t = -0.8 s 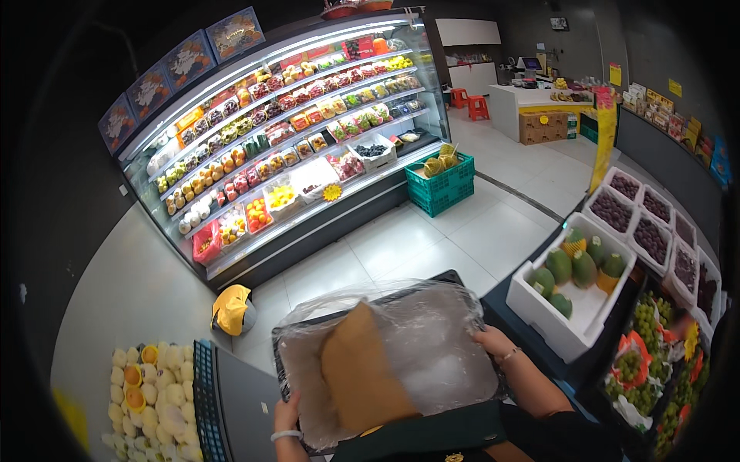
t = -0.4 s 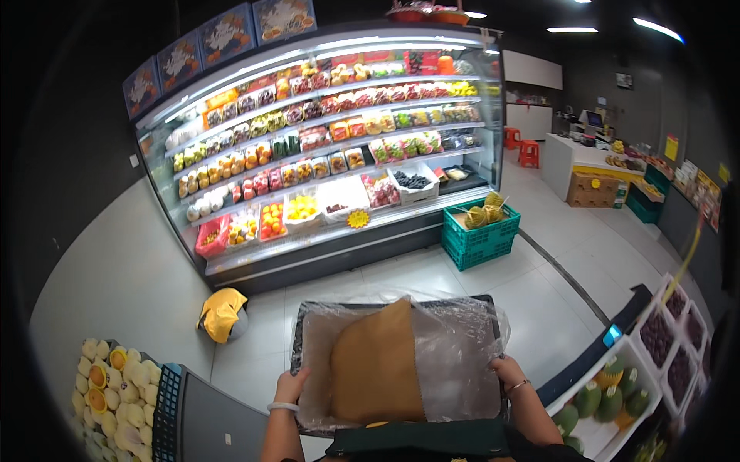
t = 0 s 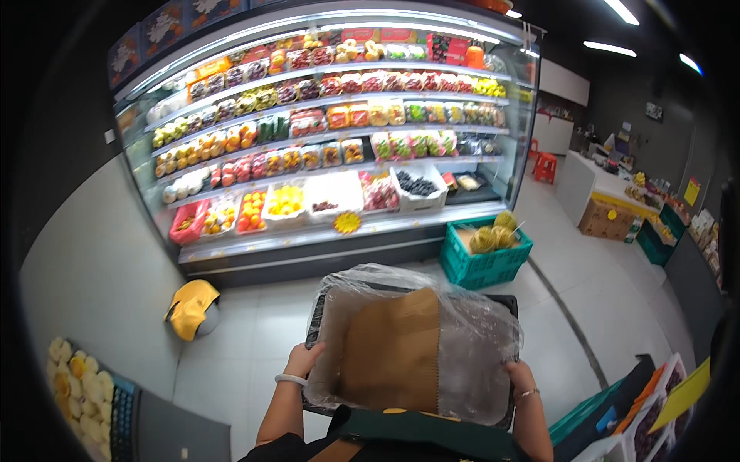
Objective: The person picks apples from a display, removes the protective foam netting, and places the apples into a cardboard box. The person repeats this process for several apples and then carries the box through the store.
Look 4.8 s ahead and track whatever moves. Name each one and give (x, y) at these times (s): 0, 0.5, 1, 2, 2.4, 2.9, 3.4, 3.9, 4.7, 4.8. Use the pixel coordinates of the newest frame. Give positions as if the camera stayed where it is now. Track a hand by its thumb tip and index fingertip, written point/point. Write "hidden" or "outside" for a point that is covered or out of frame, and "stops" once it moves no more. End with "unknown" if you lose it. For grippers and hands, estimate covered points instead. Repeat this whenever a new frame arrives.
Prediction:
black plastic crate lined with film and brown paper: (414, 351) (506, 291) (532, 245) (523, 241) (513, 247) (504, 260) (516, 256) (552, 245) (576, 227) (574, 221)
left hand: (324, 345)/(318, 355) (456, 259)/(444, 265) (491, 225)/(483, 235) (490, 251)/(484, 260) (475, 263)/(466, 275) (460, 286)/(449, 300) (475, 274)/(463, 287) (517, 247)/(510, 255) (543, 216)/(537, 221) (542, 211)/(537, 216)
right hand: (504, 368)/(500, 362) (565, 340)/(563, 339) (583, 269)/(581, 271) (558, 235)/(556, 236) (550, 239)/(546, 240) (546, 245)/(542, 245) (559, 245)/(555, 245) (590, 246)/(585, 245) (607, 241)/(604, 240) (607, 237)/(604, 236)

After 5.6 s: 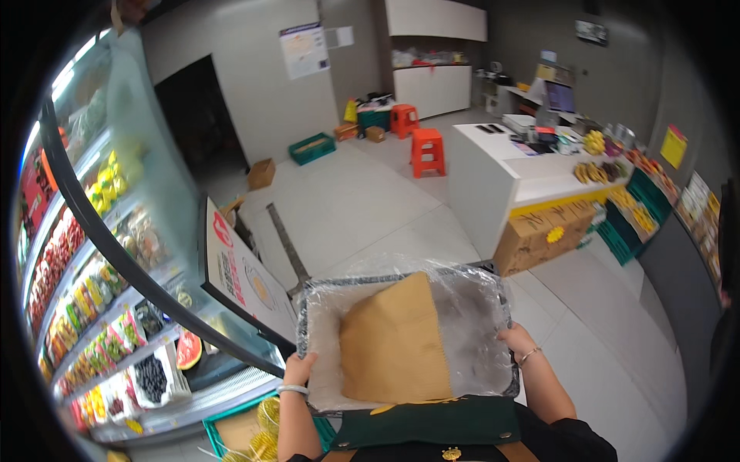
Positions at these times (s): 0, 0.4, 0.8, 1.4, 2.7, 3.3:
black plastic crate lined with film and brown paper: (405, 343) (366, 269) (343, 214) (294, 185) (222, 164) (202, 163)
left hand: (314, 352)/(309, 357) (305, 297)/(300, 308) (295, 232)/(290, 246) (261, 222)/(261, 228) (199, 184)/(199, 190) (185, 179)/(185, 183)
right hand: (496, 337)/(490, 328) (444, 240)/(441, 235) (405, 193)/(405, 193) (327, 156)/(324, 159) (243, 148)/(243, 149) (218, 149)/(219, 151)

